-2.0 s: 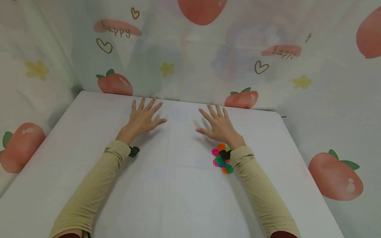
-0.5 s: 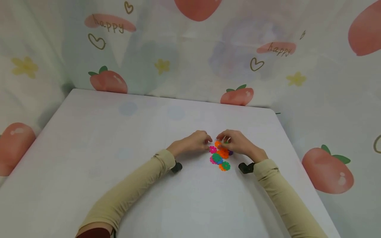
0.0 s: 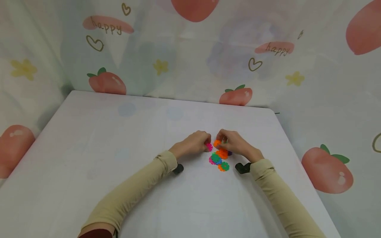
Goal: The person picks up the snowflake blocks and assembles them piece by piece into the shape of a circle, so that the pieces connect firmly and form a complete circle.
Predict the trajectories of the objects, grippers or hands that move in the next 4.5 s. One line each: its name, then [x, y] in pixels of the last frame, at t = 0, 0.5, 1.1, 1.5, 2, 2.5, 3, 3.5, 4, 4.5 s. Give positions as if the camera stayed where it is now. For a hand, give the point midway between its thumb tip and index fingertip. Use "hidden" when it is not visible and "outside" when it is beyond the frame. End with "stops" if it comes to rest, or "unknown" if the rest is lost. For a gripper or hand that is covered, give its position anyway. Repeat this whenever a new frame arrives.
pink snowflake block: [209, 147] [192, 133] [178, 126] [176, 125] [174, 126] [173, 123] [173, 125] [174, 129] [175, 129] [170, 140]
orange snowflake block: [217, 143] [207, 136] [189, 126] [184, 124] [181, 125] [179, 123] [180, 124] [178, 130] [179, 129] [174, 136]
left hand: [216, 147] [197, 134] [185, 125] [182, 123] [181, 125] [180, 122] [179, 124] [180, 127] [183, 130] [179, 134]
right hand: [223, 143] [213, 134] [196, 126] [191, 125] [187, 126] [186, 124] [186, 126] [186, 131] [187, 131] [183, 137]

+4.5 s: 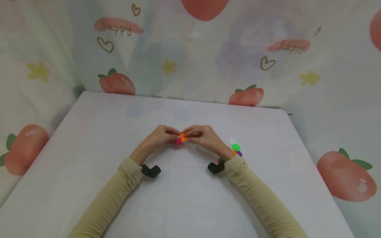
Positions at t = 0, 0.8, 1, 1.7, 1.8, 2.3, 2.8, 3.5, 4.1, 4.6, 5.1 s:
pink snowflake block: [179, 141] [175, 145] [174, 145] [173, 144] [173, 145] [174, 145] [174, 145] [174, 145] [173, 145] stops
orange snowflake block: [182, 138] [179, 140] [178, 139] [176, 139] stops
white snowflake block: [232, 141] [232, 141] [232, 141] [232, 141] [232, 141] [232, 139] [217, 137] [193, 136] [182, 137] [181, 137] [178, 137]
right hand: [191, 138] [204, 138] [212, 138] [235, 137] [237, 139] [237, 138] [223, 134] [200, 137] [191, 136] [189, 137] [188, 138]

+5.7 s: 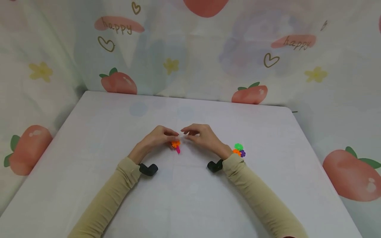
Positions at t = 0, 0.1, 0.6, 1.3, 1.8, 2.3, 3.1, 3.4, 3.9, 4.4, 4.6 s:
green snowflake block: [227, 159] [227, 159] [227, 159] [227, 158] [226, 157] [217, 147] [196, 135] [189, 133] [183, 133] stops
right hand: [191, 134] [194, 135] [217, 142] [234, 155] [232, 157] [224, 147] [202, 133] [195, 131] [190, 130] stops

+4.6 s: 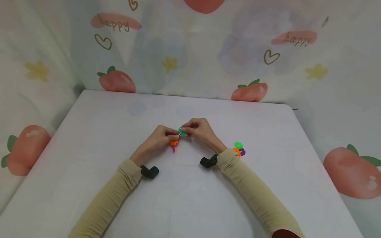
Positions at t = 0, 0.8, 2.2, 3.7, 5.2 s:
green snowflake block: [182, 132] [178, 134] stops
orange snowflake block: hidden hidden [233, 153] [230, 148] [185, 131]
right hand: [189, 129] [188, 130] [238, 146] [237, 149] [193, 133]

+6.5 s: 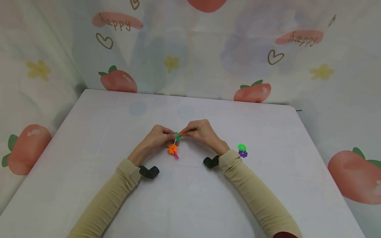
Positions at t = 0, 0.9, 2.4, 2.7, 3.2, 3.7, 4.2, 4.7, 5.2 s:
pink snowflake block: [176, 156] [184, 155] [184, 155] [183, 155] [183, 155] [182, 156] [181, 157] [179, 159] [186, 156]
orange snowflake block: [236, 157] [236, 157] [237, 153] [232, 148] [215, 138] [198, 133] [185, 129] [183, 131] [181, 129]
right hand: [189, 134] [209, 134] [244, 153] [237, 149] [221, 139] [205, 131] [193, 127] [189, 127] [190, 125]

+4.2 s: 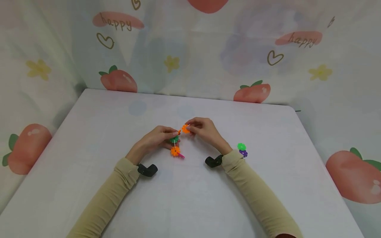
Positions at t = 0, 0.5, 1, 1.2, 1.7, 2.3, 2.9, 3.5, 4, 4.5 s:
pink snowflake block: [182, 157] [180, 159] [187, 156] [189, 154] [188, 156] [187, 157] [188, 157] [189, 157] [190, 158] [188, 161]
orange snowflake block: [176, 151] [174, 153] [179, 153] [182, 152] [181, 154] [180, 155] [181, 155] [181, 155] [182, 156] [180, 158]
orange snowflake block: [179, 132] [179, 135] [179, 135] [178, 134] [178, 136] [176, 138] stops
orange snowflake block: [186, 129] [183, 131] [181, 129] [179, 128] [179, 130] [177, 131] [178, 131] stops
orange snowflake block: [234, 156] [234, 156] [234, 156] [234, 156] [234, 156] [234, 154] [229, 150] [206, 138] [192, 131] [186, 130]
right hand: [194, 127] [190, 127] [191, 125] [197, 126] [220, 140] [240, 154] [235, 150] [213, 138] [199, 132] [192, 132]

